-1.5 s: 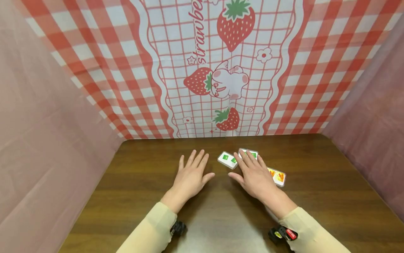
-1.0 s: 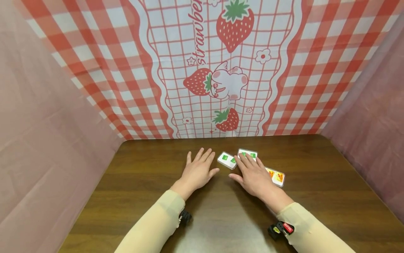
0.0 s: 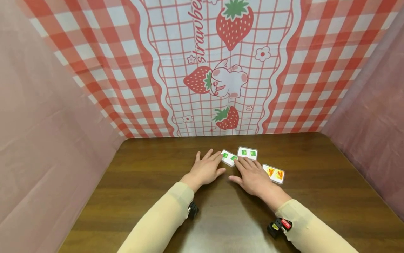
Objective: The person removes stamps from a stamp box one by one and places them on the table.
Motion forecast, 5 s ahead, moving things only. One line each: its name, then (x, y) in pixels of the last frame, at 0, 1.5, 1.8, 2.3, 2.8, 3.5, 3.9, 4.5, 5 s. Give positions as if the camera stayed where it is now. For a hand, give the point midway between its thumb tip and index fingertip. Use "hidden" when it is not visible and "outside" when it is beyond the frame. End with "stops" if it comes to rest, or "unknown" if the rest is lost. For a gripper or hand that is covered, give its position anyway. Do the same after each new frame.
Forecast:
white stamp box base: (229, 158) (221, 167) (219, 171) (217, 175) stops
clear plastic box lid: (229, 157) (221, 166) (219, 170) (217, 174) stops
green stamp: (234, 158) (226, 164) (224, 169) (223, 172) stops
green stamp: (225, 155) (216, 165) (214, 169) (213, 173) stops
left hand: (228, 162) (220, 178) (219, 183) (217, 189) (215, 184) (217, 172) stops
right hand: (236, 168) (229, 176) (229, 180) (228, 184) (228, 182) (229, 172) stops

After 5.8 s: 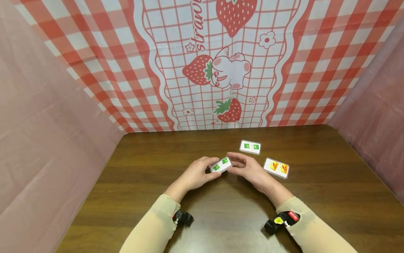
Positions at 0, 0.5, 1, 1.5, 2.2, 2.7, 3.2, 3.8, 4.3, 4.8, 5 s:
white stamp box base: (221, 166) (221, 166) (221, 166) (221, 166) (221, 166) (221, 167) (222, 171) (223, 173) stops
clear plastic box lid: (220, 165) (220, 165) (220, 166) (220, 166) (220, 166) (220, 166) (222, 171) (222, 172) (216, 166) (206, 158) (204, 157)
green stamp: (225, 161) (224, 161) (224, 161) (224, 161) (224, 162) (224, 163) (225, 167) (226, 169) stops
left hand: (224, 166) (225, 167) (225, 167) (225, 168) (225, 168) (225, 169) (225, 171) (224, 170) (218, 167) (209, 157) (207, 157)
right hand: (231, 160) (231, 161) (231, 161) (231, 161) (231, 162) (231, 161) (231, 167) (231, 168) stops

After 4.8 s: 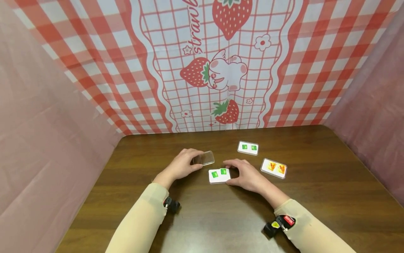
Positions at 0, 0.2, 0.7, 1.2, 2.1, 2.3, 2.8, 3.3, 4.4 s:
green stamp: (223, 171) (223, 171) (221, 171) (220, 171) (219, 171) (219, 171) (219, 171) (220, 170) (232, 167)
left hand: (207, 158) (206, 158) (205, 158) (206, 158) (212, 172) (214, 172) (214, 173) (214, 174) (211, 175)
right hand: (228, 171) (228, 171) (226, 172) (225, 172) (224, 169) (225, 168) (225, 169) (225, 169) (237, 164)

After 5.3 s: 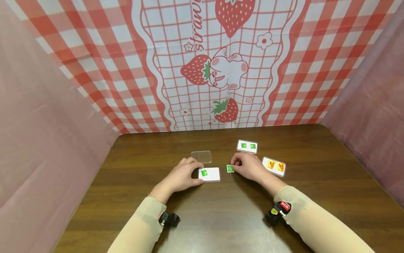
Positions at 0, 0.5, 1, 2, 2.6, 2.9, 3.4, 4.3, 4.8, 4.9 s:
right hand: (235, 165) (233, 162) (222, 163) (210, 171) (211, 171) stops

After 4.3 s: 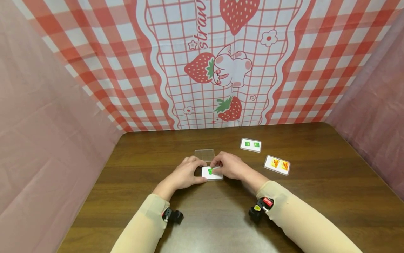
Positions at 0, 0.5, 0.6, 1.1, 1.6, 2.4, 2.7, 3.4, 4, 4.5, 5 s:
green stamp: (211, 171) (212, 172) (212, 172) (215, 170) (216, 168) (233, 163) (240, 163) (243, 166) (243, 167) (243, 165) hidden
left hand: (210, 172) (210, 172) (211, 172) (210, 172) (210, 172) (210, 172) (210, 173) (210, 172) (210, 173) (208, 168) (204, 154)
right hand: (216, 170) (217, 170) (217, 171) (219, 167) (221, 165) (238, 160) (245, 161) (249, 163) (248, 162) (236, 159) (228, 170)

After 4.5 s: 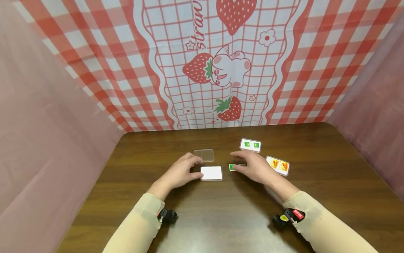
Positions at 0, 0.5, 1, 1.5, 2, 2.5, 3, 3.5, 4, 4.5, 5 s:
clear plastic box lid: (204, 155) (204, 155) (204, 155) (204, 156) (204, 156) (207, 163) (210, 171) stops
left hand: (207, 168) (203, 154) (206, 153) (205, 154) (205, 155) (208, 163) (211, 171) stops
right hand: (235, 160) (226, 171) (224, 172) (222, 171) (221, 171) (224, 169) (222, 168) (222, 170) stops

